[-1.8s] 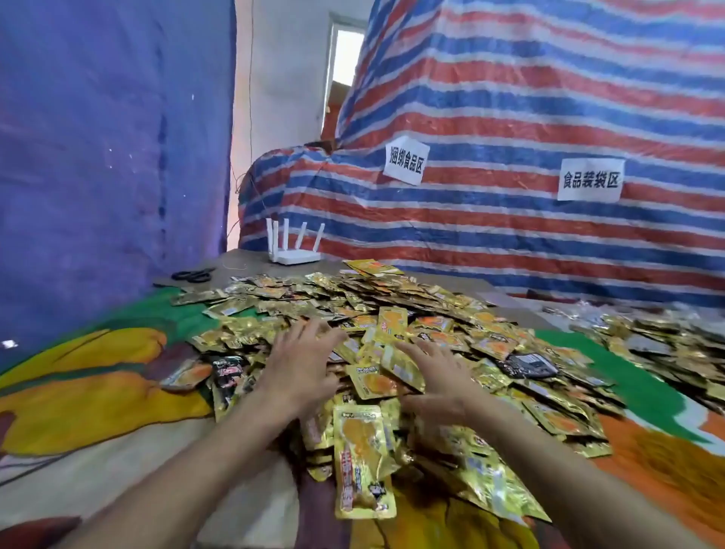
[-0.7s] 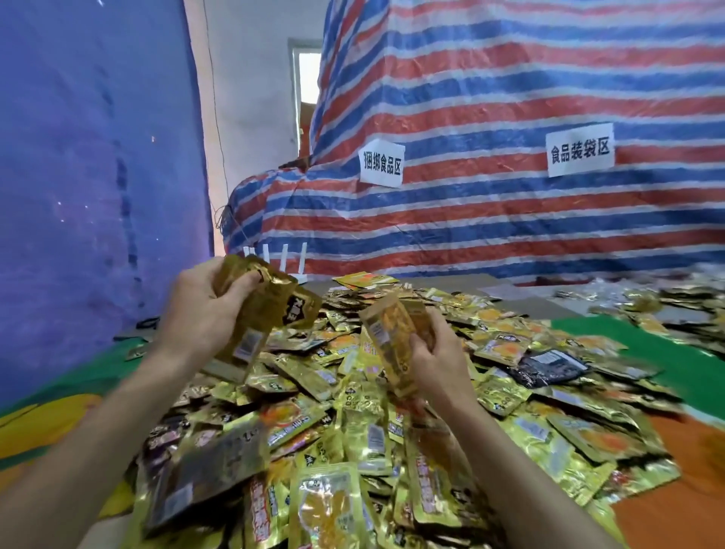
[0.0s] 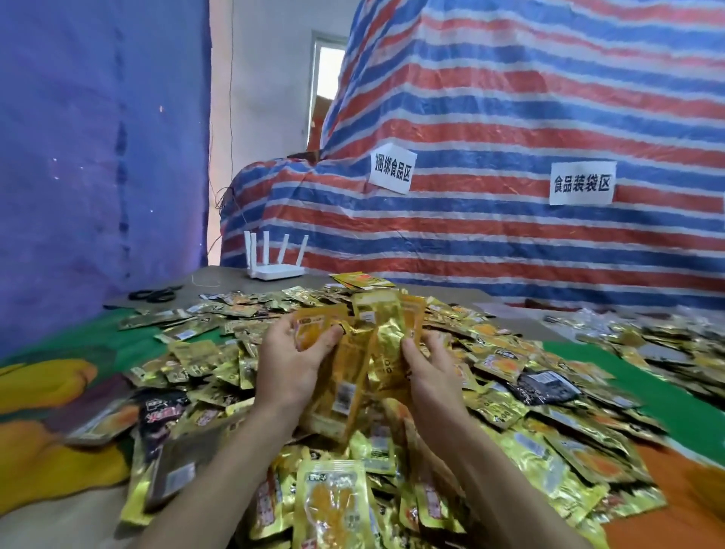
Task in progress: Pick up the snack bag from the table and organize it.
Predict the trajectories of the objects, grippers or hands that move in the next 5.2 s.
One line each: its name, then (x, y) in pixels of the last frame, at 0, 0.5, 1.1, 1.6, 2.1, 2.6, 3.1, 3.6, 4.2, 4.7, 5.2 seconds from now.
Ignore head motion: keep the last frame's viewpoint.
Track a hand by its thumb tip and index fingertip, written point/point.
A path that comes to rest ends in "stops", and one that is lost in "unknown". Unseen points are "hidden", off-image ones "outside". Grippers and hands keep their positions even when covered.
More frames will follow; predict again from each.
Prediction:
stack of gold snack packets: (357, 357) (364, 355) (376, 354) (380, 381) (374, 378) (352, 369) (345, 369) (363, 380) (322, 340) (362, 349) (402, 377)
thin yellow rubber band: hidden hidden hidden hidden hidden (409, 354) (396, 371) (412, 365) (364, 348) (373, 355) hidden
left hand: (340, 330)/(323, 320) (335, 314)/(338, 311) (394, 375)/(390, 349) (405, 399)/(405, 391) (402, 398)/(403, 381) (374, 370)/(394, 359) (361, 361)/(382, 336) (381, 381)/(408, 360) (350, 320)/(369, 327) (383, 339)/(406, 335) (429, 367)/(430, 367)
right hand: (403, 338)/(396, 331) (401, 338)/(382, 334) (399, 337)/(375, 356) (569, 416)/(562, 421) (701, 506)/(720, 525) (411, 348)/(405, 357) (399, 371)/(398, 373) (428, 355)/(418, 313) (348, 391)/(367, 346) (359, 391)/(398, 315) (411, 386)/(416, 357)

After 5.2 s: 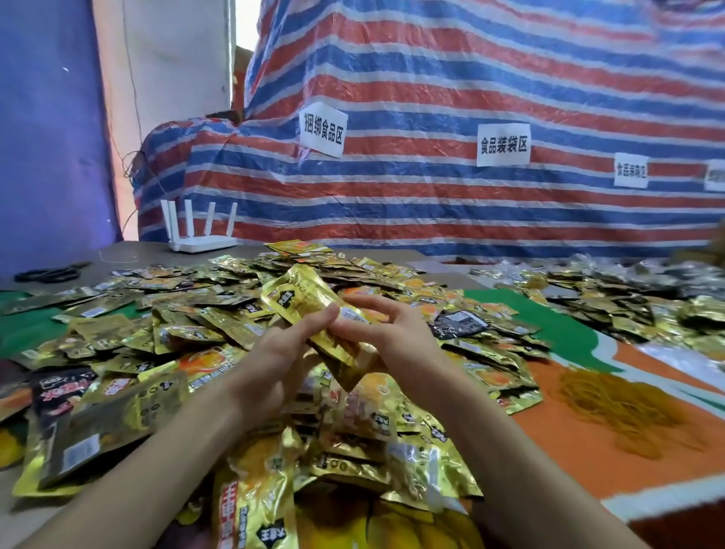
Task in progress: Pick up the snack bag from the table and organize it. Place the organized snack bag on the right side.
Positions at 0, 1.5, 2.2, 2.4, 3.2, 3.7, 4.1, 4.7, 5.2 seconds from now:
stack of gold snack packets: hidden hidden hidden hidden hidden (255, 321) (302, 326) (322, 318) (327, 333)
left hand: (341, 306)/(350, 311) (396, 433)/(396, 368) (391, 512)/(388, 393) (362, 450)/(379, 410) (306, 372)/(303, 357) (268, 294)/(275, 316) (282, 313)/(298, 326) (349, 305)/(358, 315) (354, 348)/(351, 345)
right hand: (329, 328)/(335, 302) (588, 391)/(584, 390) (553, 394)/(565, 383) (508, 365)/(514, 359) (425, 352)/(420, 338) (370, 286)/(382, 278) (337, 329)/(327, 303) (326, 328)/(323, 295) (540, 378)/(532, 374)

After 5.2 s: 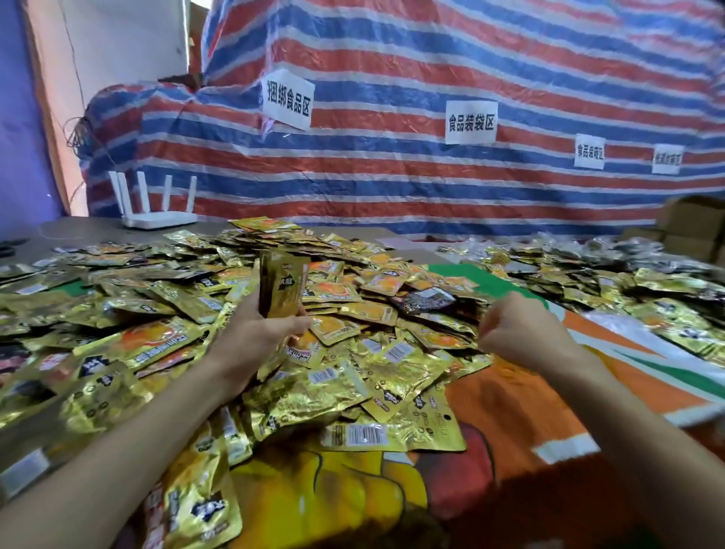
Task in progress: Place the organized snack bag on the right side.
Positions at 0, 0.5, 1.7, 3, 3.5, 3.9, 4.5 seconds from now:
stack of gold snack packets: (281, 303) (270, 303) (254, 297) (221, 277) (234, 274) (257, 284) (388, 249)
thin yellow rubber band: hidden hidden (291, 295) (272, 284) (260, 278) hidden hidden
left hand: (310, 318)/(306, 315) (305, 305)/(300, 311) (287, 297)/(296, 306) (239, 258)/(267, 253) (256, 251)/(275, 235) (281, 264)/(298, 257) (292, 269)/(299, 275)
right hand: (488, 343)/(481, 339) (520, 348)/(520, 351) (288, 286)/(297, 284) (276, 313)/(281, 278) (248, 321)/(268, 271) (257, 317)/(270, 267) (387, 248)/(400, 238)

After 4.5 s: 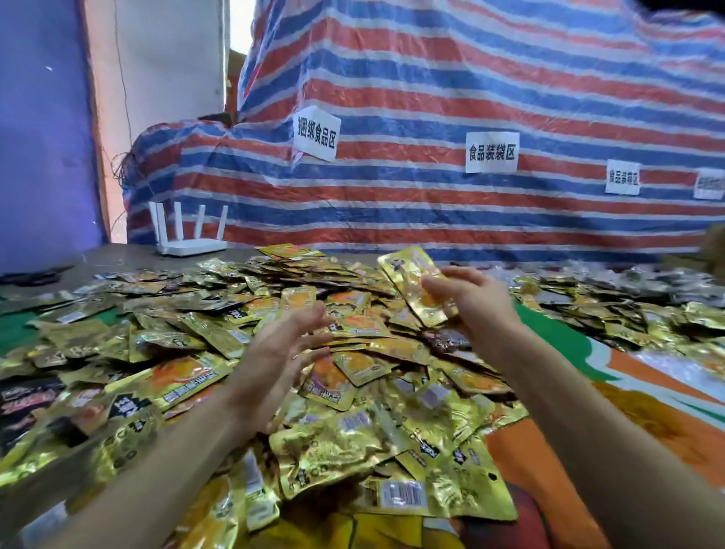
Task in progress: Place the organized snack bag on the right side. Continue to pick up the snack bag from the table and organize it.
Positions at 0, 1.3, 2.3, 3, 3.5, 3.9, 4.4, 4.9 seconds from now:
stack of gold snack packets: hidden hidden (303, 362) (313, 336) (299, 347) (307, 357) (329, 372) (318, 384)
gold snack packet with orange picture: (210, 515) (235, 524) hidden hidden hidden hidden hidden hidden
left hand: (324, 309)/(330, 312) (193, 522)/(292, 466) (253, 376)/(272, 360) (284, 309)/(281, 324) (275, 305)/(298, 323) (309, 318)/(308, 309) (339, 387)/(337, 325) (335, 402)/(354, 382)
right hand: (418, 284)/(432, 274) (414, 522)/(340, 423) (315, 376)/(329, 389) (374, 311)/(356, 332) (336, 329)/(344, 328) (328, 333)/(334, 309) (359, 317)/(322, 326) (483, 363)/(481, 363)

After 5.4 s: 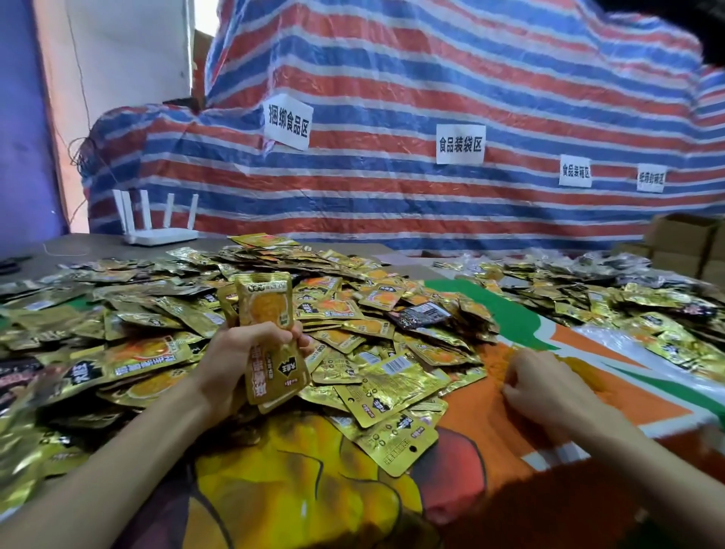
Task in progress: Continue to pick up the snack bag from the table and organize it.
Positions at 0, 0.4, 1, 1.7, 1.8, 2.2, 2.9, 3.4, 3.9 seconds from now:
stack of gold snack packets: (267, 337) (266, 336) (277, 340) (255, 354) (256, 351) (256, 341) (240, 299) (275, 307) (263, 303)
thin yellow rubber band: hidden (513, 380) (311, 321) (313, 335) (309, 337) (316, 330) (293, 292) (290, 309) hidden
left hand: (293, 342)/(304, 335) (287, 337)/(303, 314) (298, 342)/(318, 325) (275, 353)/(309, 340) (275, 350)/(310, 334) (274, 332)/(297, 316) (253, 279)/(282, 271) (286, 298)/(306, 279) (274, 289)/(298, 273)
right hand: (510, 381)/(516, 390) (514, 374)/(522, 381) (311, 323)/(307, 330) (321, 334)/(322, 338) (321, 342)/(323, 348) (359, 310)/(344, 294) (267, 340)/(291, 284) (265, 335)/(297, 299) (265, 351)/(289, 284)

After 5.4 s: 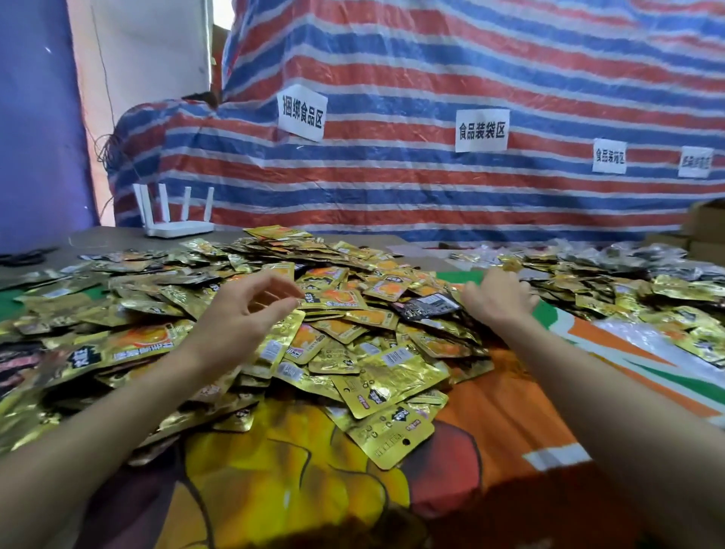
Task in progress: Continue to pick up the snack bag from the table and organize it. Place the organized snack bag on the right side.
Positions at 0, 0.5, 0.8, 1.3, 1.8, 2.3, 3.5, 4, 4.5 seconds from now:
stack of gold snack packets: (476, 297) (510, 317) stops
stack of gold snack packets: hidden hidden hidden (233, 317) (227, 274) (184, 300) (253, 296) (247, 324) (244, 331)
left hand: (294, 303)/(304, 300) (252, 421)/(273, 336) (206, 417)/(227, 331) (207, 313)/(186, 329) (177, 250)/(184, 253) (180, 270)/(197, 271) (271, 320)/(279, 299) (273, 330)/(275, 280) (264, 325)/(267, 286)
right hand: (474, 288)/(489, 290) (306, 349)/(299, 312) (282, 392)/(263, 331) (269, 311)/(267, 305) (272, 251)/(261, 258) (302, 292)/(295, 290) (277, 271)/(251, 265) (440, 326)/(436, 328) (516, 358)/(512, 358)

